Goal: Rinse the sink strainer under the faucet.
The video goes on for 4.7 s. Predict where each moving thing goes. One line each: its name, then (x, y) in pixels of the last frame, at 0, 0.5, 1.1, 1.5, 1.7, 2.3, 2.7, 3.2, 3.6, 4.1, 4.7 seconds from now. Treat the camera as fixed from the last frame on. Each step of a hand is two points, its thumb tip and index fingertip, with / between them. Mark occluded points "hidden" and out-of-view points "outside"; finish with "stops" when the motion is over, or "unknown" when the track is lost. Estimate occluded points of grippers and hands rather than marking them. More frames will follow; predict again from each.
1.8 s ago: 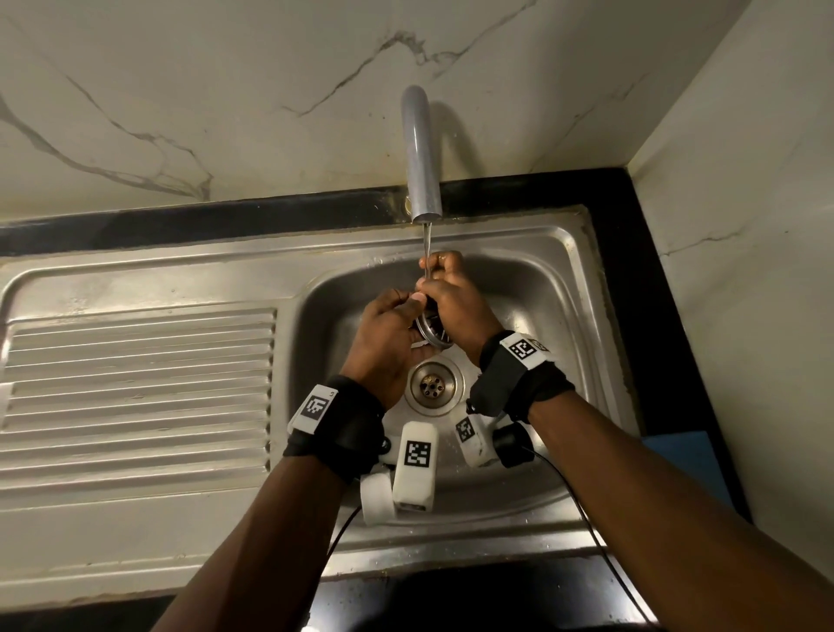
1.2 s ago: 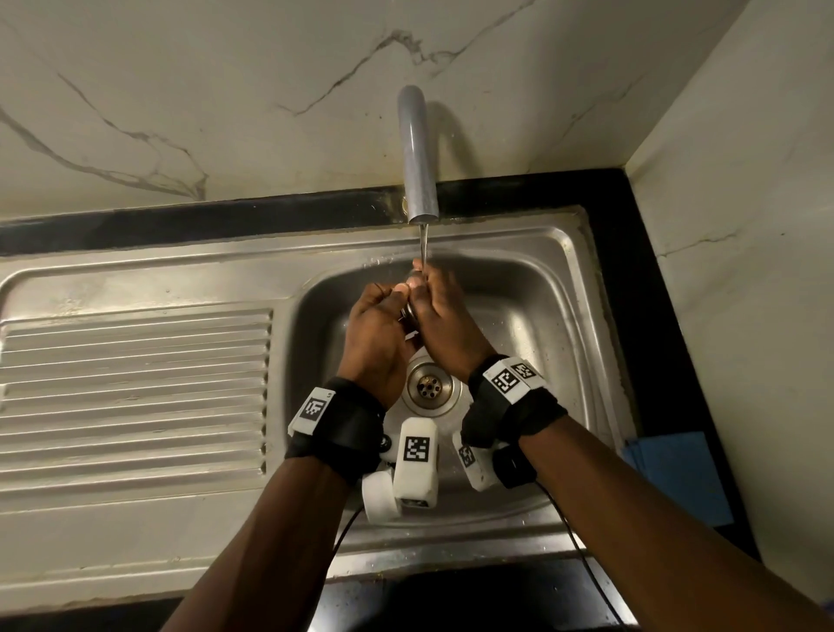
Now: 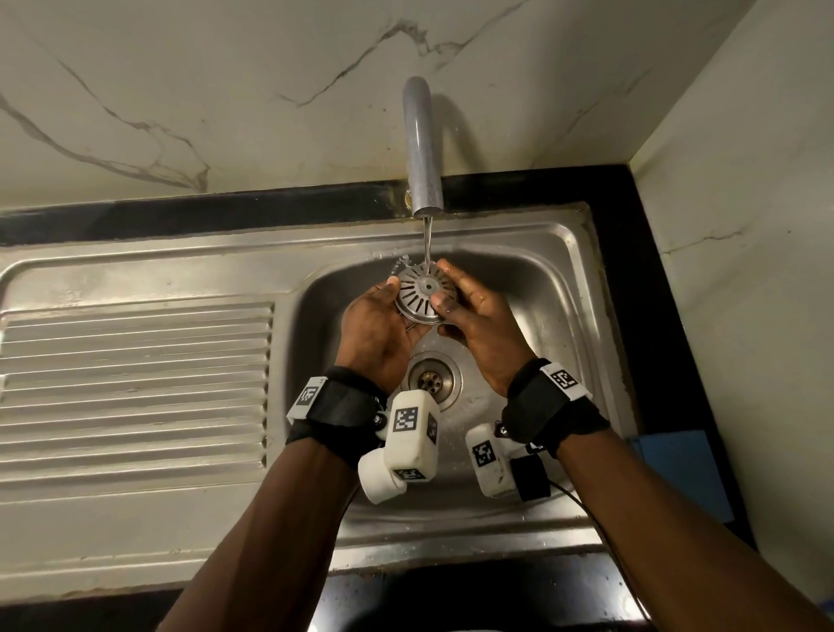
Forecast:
round metal sink strainer: (425, 293) (428, 297) (422, 290) (422, 294) (423, 297) (424, 298) (437, 289) (436, 282) (414, 278) (435, 285) (435, 287)
left hand: (395, 281)/(422, 277) (404, 292)/(436, 283) (394, 282)/(420, 276) (392, 283)/(416, 279) (394, 286)/(421, 280) (396, 278)/(414, 281) (406, 279)/(428, 283) (404, 281)/(427, 282) (389, 294)/(403, 269) (399, 255)/(408, 237) (411, 234)/(417, 209)
right hand: (434, 300)/(442, 265) (419, 265)/(431, 271) (429, 278)/(427, 262) (434, 273)/(430, 269) (424, 276)/(432, 270) (439, 286)/(433, 280) (444, 313)/(425, 294) (439, 319)/(424, 297) (424, 298)/(431, 295) (448, 290)/(446, 285) (454, 294)/(445, 292)

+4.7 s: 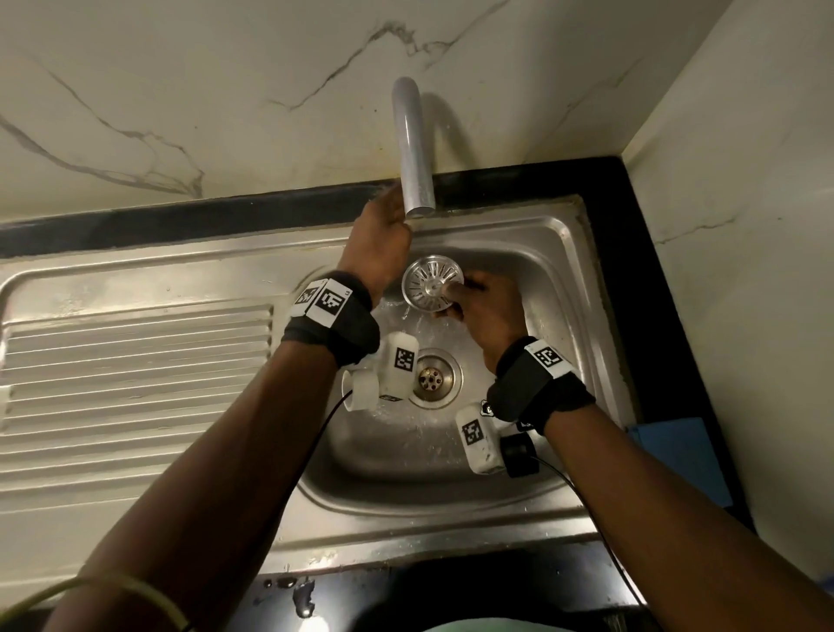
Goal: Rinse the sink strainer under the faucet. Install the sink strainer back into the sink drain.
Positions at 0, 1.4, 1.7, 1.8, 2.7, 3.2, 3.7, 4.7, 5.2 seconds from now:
round metal sink strainer: (431, 284) (435, 373) (434, 374) (434, 375) (431, 376) (431, 375) (431, 376) (435, 383) (437, 387)
left hand: (406, 233)/(411, 208) (412, 377)/(402, 371) (415, 378)/(402, 378) (416, 381)/(404, 384) (419, 380)/(403, 385) (421, 381)/(402, 387) (421, 381)/(397, 383) (472, 371)/(476, 362) (567, 438)/(568, 412)
right hand: (451, 291)/(442, 289) (454, 363)/(451, 364) (452, 366)/(452, 365) (452, 367)/(452, 366) (447, 370)/(451, 360) (446, 371)/(452, 357) (448, 370)/(453, 356) (502, 380)/(508, 372) (603, 448)/(604, 433)

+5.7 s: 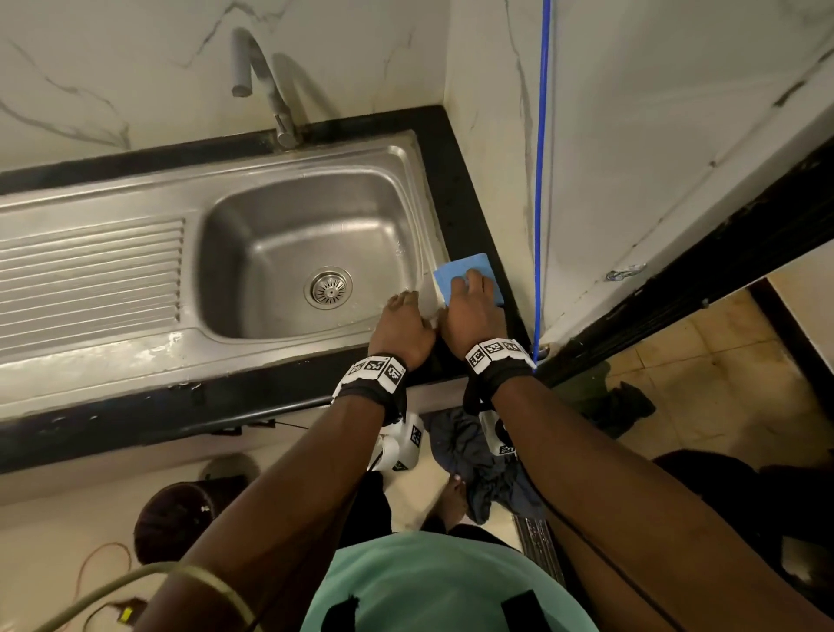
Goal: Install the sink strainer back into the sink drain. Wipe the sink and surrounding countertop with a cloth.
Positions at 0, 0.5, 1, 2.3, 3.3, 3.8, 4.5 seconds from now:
folded blue cloth: (468, 280) (463, 276) (421, 311) (422, 308) (441, 331) (463, 321) (438, 269)
left hand: (426, 318)/(414, 301) (408, 326)/(402, 306) (389, 343)/(375, 328) (385, 359)/(369, 332) (420, 364)/(396, 321) (433, 385)/(408, 315) (432, 385)/(407, 316)
right hand: (443, 315)/(457, 289) (460, 301)/(464, 279) (418, 339)/(424, 325) (424, 339)/(411, 309) (443, 371)/(432, 332) (454, 357)/(454, 318) (432, 302)/(423, 268)

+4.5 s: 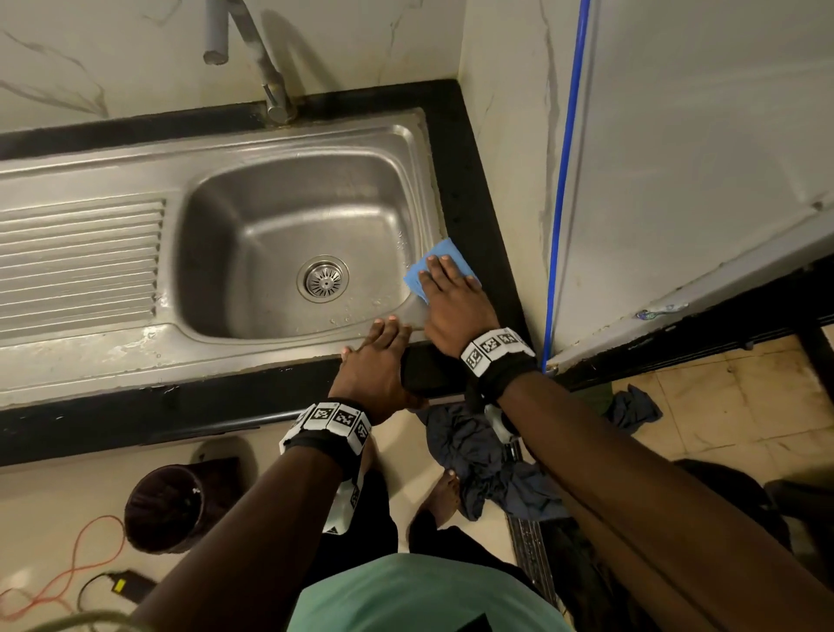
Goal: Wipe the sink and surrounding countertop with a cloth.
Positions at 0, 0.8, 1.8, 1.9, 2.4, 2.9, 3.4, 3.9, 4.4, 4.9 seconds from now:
folded blue cloth: (440, 270) (426, 320) (431, 307) (431, 318) (435, 325) (454, 355) (465, 351) (492, 318) (488, 293) (480, 301)
right hand: (431, 309)/(424, 268) (409, 352)/(409, 323) (425, 346)/(426, 306) (420, 352)/(424, 317) (435, 362)/(427, 323) (456, 402)/(450, 355) (462, 406)/(454, 356) (476, 362)/(481, 318) (472, 328)/(475, 284) (467, 338)/(466, 296)

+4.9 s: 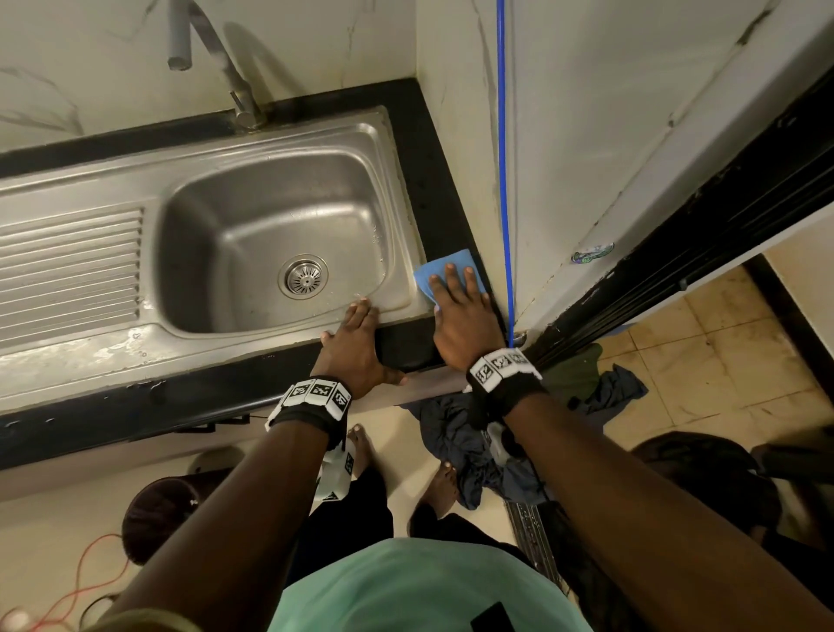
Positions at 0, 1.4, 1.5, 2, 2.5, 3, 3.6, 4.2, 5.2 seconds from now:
folded blue cloth: (448, 278) (400, 193) (399, 192) (400, 201) (379, 146) (381, 166) (405, 235) (410, 218) (434, 208)
left hand: (404, 378)/(370, 303) (404, 302)/(382, 288) (403, 301)/(382, 287) (403, 298)/(383, 285) (396, 298)/(384, 284) (400, 290)/(383, 282) (396, 278)/(382, 286) (408, 296)/(382, 288) (407, 295)/(382, 289)
right hand: (438, 314)/(435, 275) (394, 224)/(388, 194) (395, 226)/(389, 198) (393, 238)/(389, 205) (377, 180)/(369, 152) (378, 200)/(372, 175) (398, 266)/(397, 239) (410, 248)/(409, 218) (431, 239)/(433, 210)

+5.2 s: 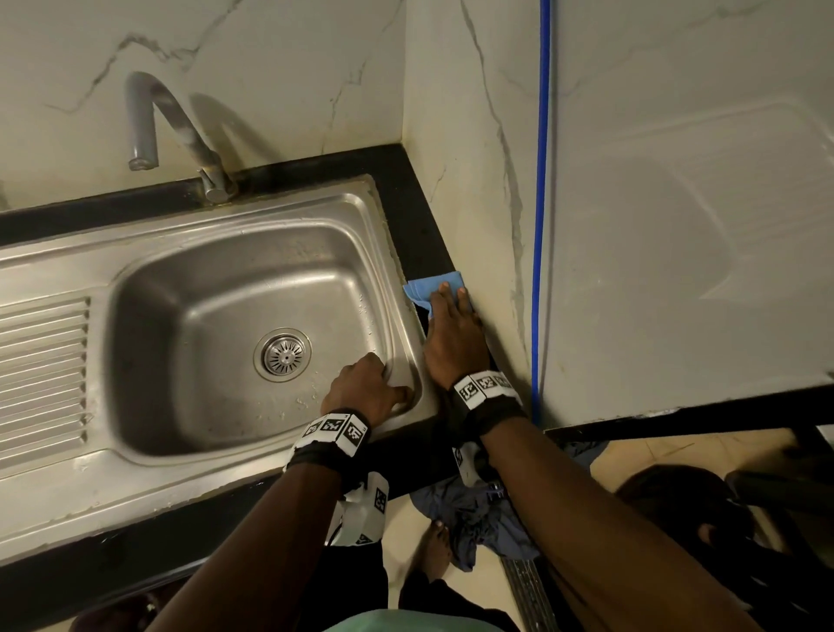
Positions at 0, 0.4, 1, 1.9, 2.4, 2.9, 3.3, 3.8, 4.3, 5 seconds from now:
folded blue cloth: (435, 293) (417, 246) (408, 237) (392, 220) (388, 219) (355, 205) (309, 211) (279, 226) (324, 211) (336, 219)
left hand: (412, 393)/(382, 384) (412, 392)/(383, 380) (408, 391)/(382, 378) (380, 338)/(359, 338) (265, 237)/(255, 185) (253, 260)/(251, 194) stops
right hand: (433, 327)/(433, 294) (415, 275)/(411, 244) (404, 261)/(403, 236) (386, 242)/(385, 217) (384, 242)/(384, 217) (350, 232)/(349, 207) (307, 246)/(304, 213) (302, 255)/(278, 229) (340, 234)/(330, 213) (341, 247)/(336, 226)

